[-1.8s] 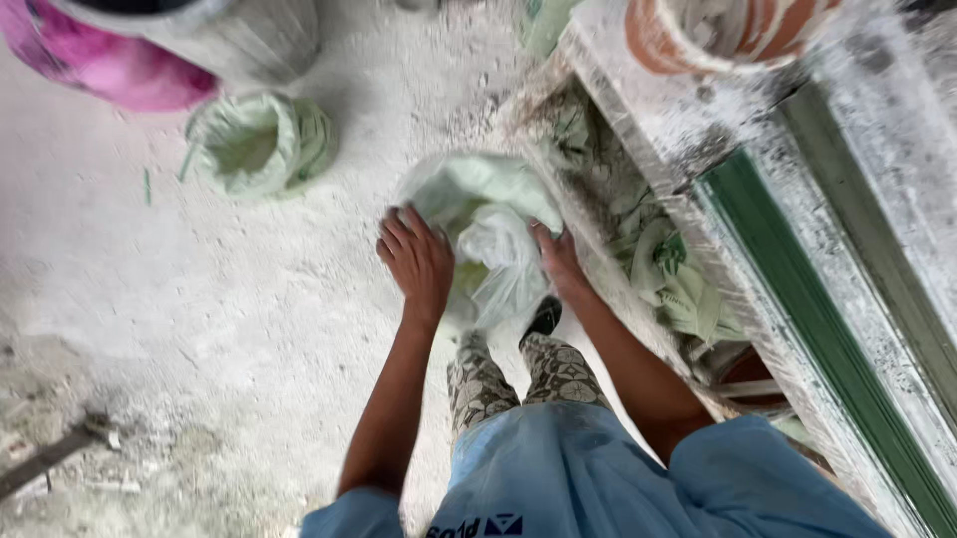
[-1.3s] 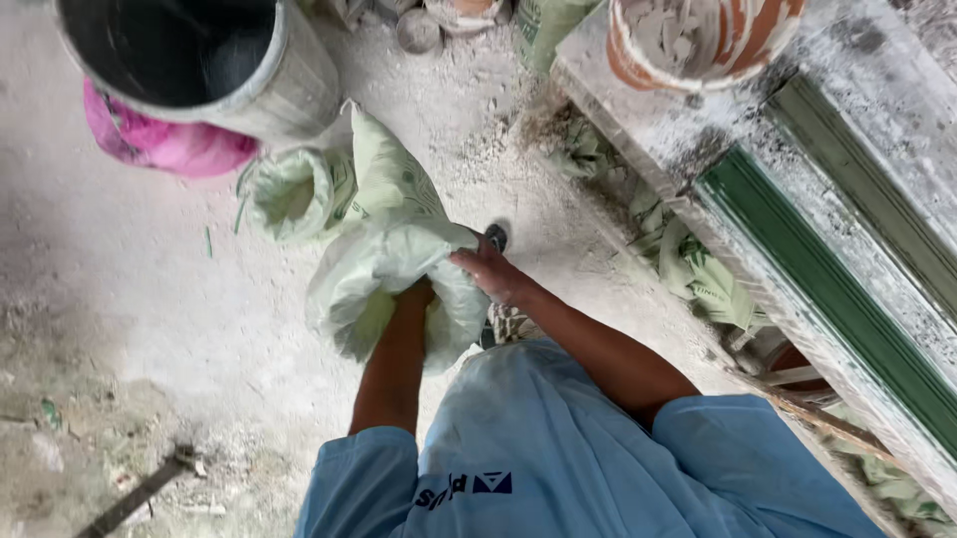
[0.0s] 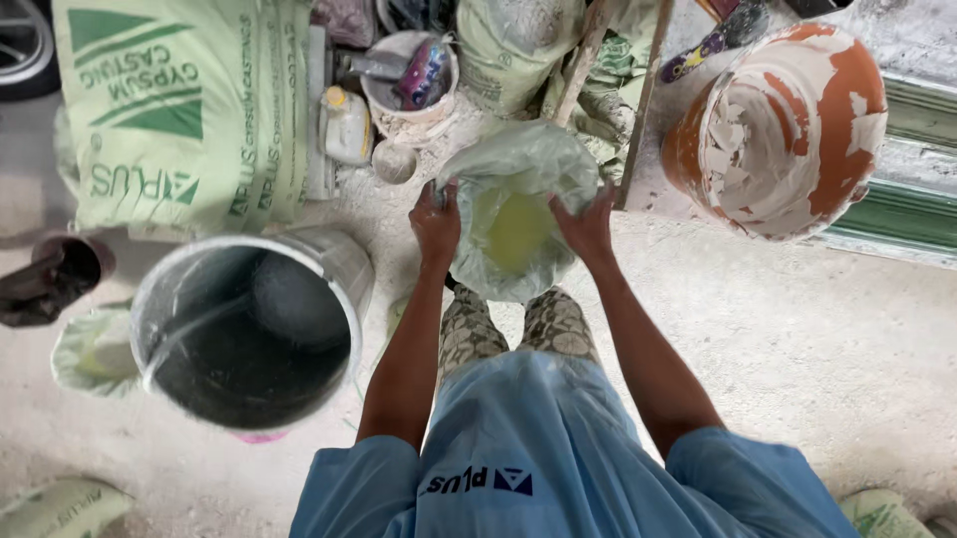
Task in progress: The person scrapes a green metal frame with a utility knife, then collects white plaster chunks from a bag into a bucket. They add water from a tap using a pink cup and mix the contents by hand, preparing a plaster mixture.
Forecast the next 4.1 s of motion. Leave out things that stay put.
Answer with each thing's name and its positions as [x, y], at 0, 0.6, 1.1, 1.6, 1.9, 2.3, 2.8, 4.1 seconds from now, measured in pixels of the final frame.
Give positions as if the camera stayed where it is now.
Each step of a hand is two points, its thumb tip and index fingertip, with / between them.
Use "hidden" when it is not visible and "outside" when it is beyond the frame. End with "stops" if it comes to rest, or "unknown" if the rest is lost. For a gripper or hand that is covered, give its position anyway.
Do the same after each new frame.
pale green plastic sack with rolled rim: [516, 214] [506, 142] [505, 147] [522, 155] stops
orange plastic bucket: [778, 131] [778, 131] [778, 131] [778, 131] [778, 131] [749, 132] [734, 131] [746, 136]
left hand: [451, 182]/[442, 185] [478, 115]/[449, 99] [479, 130]/[452, 115] [506, 211]/[487, 193] [605, 171]/[593, 149] [741, 48]/[717, 0] [658, 163]/[657, 120] [634, 111]/[630, 94]
right hand: [546, 193]/[602, 168] [529, 160]/[559, 145] [515, 188]/[531, 164] [563, 270]/[562, 253] [757, 255]/[748, 240] [769, 179]/[781, 167] [780, 104]/[795, 61] [802, 161]/[749, 140]

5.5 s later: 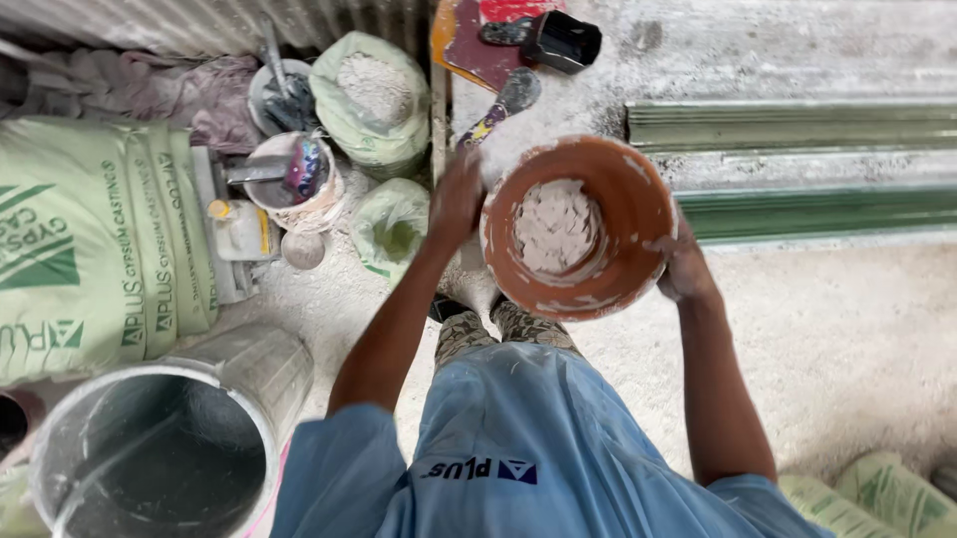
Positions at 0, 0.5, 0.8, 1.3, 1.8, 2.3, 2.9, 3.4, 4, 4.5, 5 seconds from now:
orange plastic bucket: [577, 227] [555, 208] [510, 186] [500, 190] [496, 196] [498, 191] [524, 182] [526, 212] [489, 202] [476, 206] [481, 206]
purple-handled putty scraper: [499, 109] [423, 102] [507, 207] hidden hidden hidden hidden [506, 177] [553, 215] [458, 234] [515, 249]
left hand: [488, 182]/[484, 148] [430, 135]/[416, 118] [501, 230]/[489, 214] [497, 184]/[492, 180] [512, 212]/[510, 202] [495, 198]/[495, 192] [504, 176]/[492, 179] [539, 212]/[524, 199] [530, 253]/[514, 235] [481, 290]/[464, 273] [498, 289]/[480, 255]
right hand: [645, 245]/[649, 188] [620, 193]/[608, 146] [552, 150]/[529, 107] [520, 145]/[492, 107] [524, 151]/[491, 114] [506, 137]/[477, 109] [529, 129]/[492, 106] [535, 157]/[504, 137] [518, 151]/[476, 116] [501, 153]/[462, 117] [504, 152]/[473, 117]

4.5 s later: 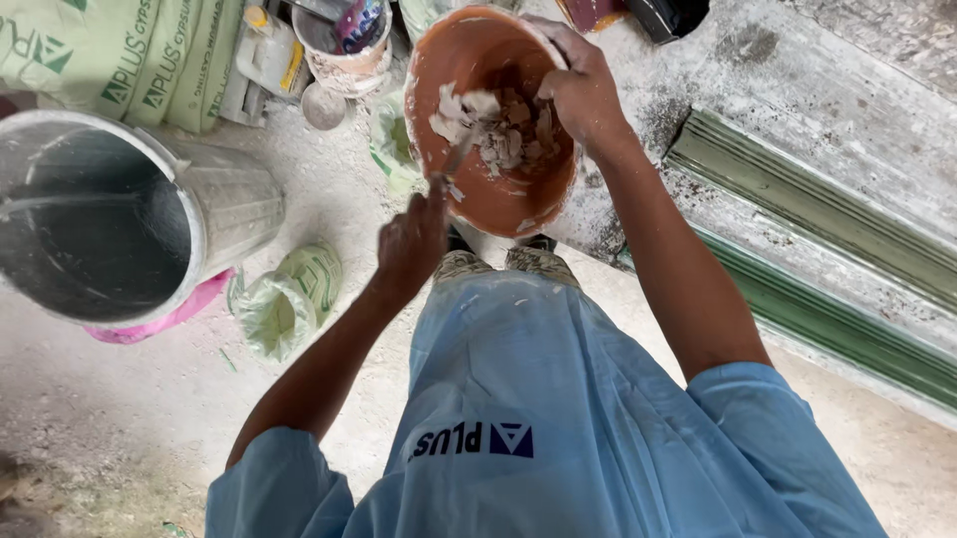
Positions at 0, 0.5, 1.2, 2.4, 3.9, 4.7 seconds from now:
orange plastic bucket: [490, 123] [495, 123] [494, 130] [487, 117] [385, 36] [405, 36]
purple-handled putty scraper: [461, 146] [506, 187] hidden [485, 130] hidden hidden
left hand: [459, 219]/[450, 192] [471, 222]/[471, 178] [516, 189]/[507, 169] [469, 121]/[477, 97] [410, 33]/[392, 8] [431, 96]/[420, 83]
right hand: [547, 86]/[526, 24] [549, 85]/[536, 27] [536, 80]/[525, 34] [526, 51]/[522, 8] [437, 47]/outside [443, 102]/[429, 72]

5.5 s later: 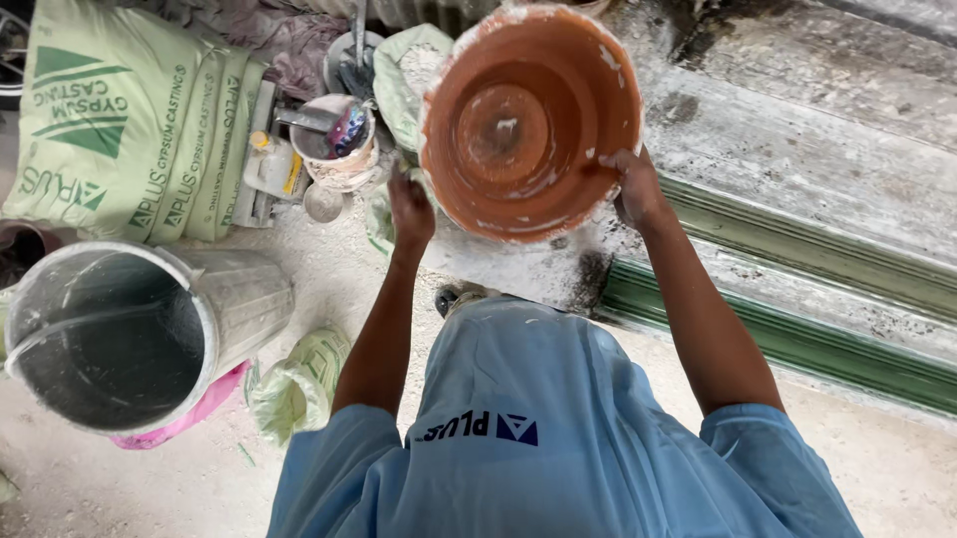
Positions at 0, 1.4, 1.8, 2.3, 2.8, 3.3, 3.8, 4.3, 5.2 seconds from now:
orange plastic bucket: [531, 126] [526, 227] [524, 223] [519, 185] [506, 205] [503, 214] [484, 212] [483, 209] [483, 198]
purple-handled putty scraper: [401, 164] [545, 70] stops
wide paintbrush with wooden handle: hidden outside outside [471, 31] [504, 220] [507, 239] [497, 187] [512, 245] [484, 201]
left hand: [420, 175]/[402, 154] outside outside [471, 30]/[461, 13] [532, 231]/[539, 210] [537, 254]/[537, 241] [535, 227]/[538, 216] [514, 213]/[530, 203] [482, 197]/[491, 187]
right hand: [604, 152]/[601, 120] [591, 217]/[593, 185] [585, 211]/[588, 193] [582, 216]/[579, 201] [555, 274]/[575, 217] [555, 246]/[581, 204] [531, 184]/[529, 151] [515, 166]/[508, 140] [507, 127]/[510, 111]

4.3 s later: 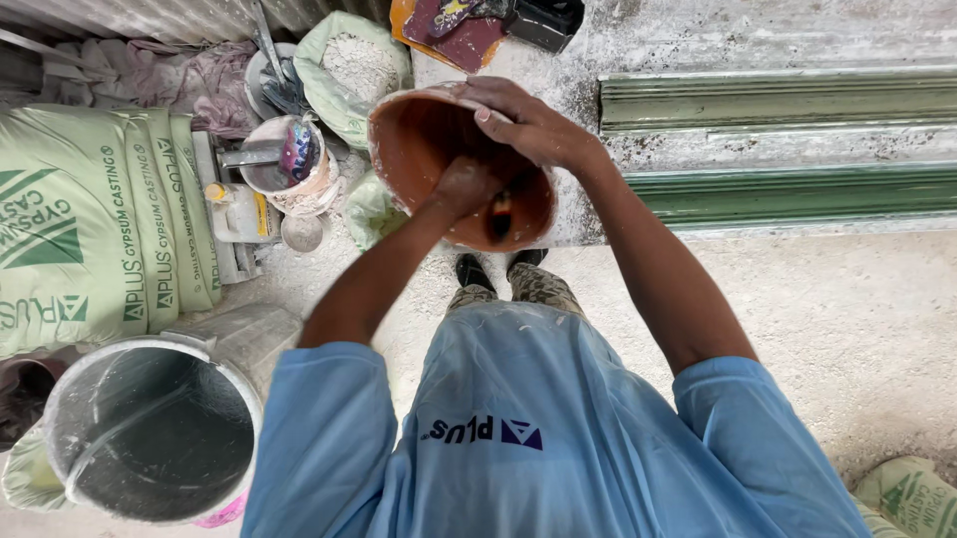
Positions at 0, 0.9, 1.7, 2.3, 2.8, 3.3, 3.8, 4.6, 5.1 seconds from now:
orange plastic bucket: [462, 169] [456, 159] [452, 153] [453, 179] [458, 174] [457, 148] [504, 176] [625, 190] [885, 354]
wide paintbrush with wooden handle: [501, 197] [459, 162] [447, 161] [458, 196] [488, 194] [478, 112] outside outside hidden
left hand: [490, 166]/[501, 151] [454, 161]/[459, 147] [437, 146]/[472, 121] [518, 203]/[504, 196] [482, 188]/[486, 184] [488, 146]/[481, 150] outside [602, 101]/[607, 93] [935, 297]/[927, 276]
right hand: [479, 113]/[461, 89] [456, 75]/[452, 60] [462, 66]/[454, 56] [478, 133]/[462, 106] [460, 108]/[443, 91] [492, 59]/[472, 53] [562, 142]/[568, 143] [664, 239]/[661, 215] [874, 412]/[873, 388]

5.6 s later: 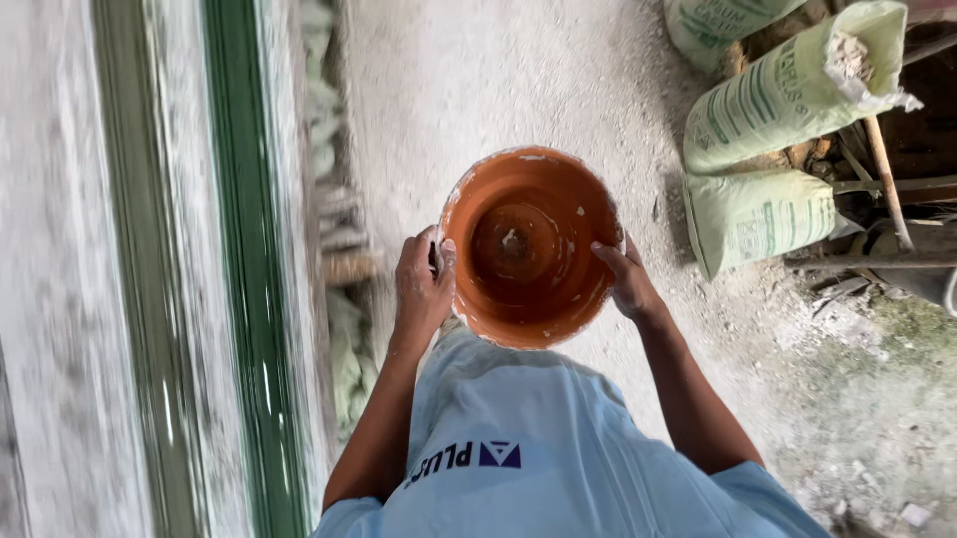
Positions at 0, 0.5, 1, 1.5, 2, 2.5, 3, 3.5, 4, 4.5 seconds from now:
orange plastic bucket: [529, 247] outside outside outside outside outside outside outside outside outside
left hand: [451, 241]/[438, 224] outside outside outside outside outside outside outside outside outside
right hand: [598, 246]/[593, 220] outside outside outside outside outside outside outside outside outside

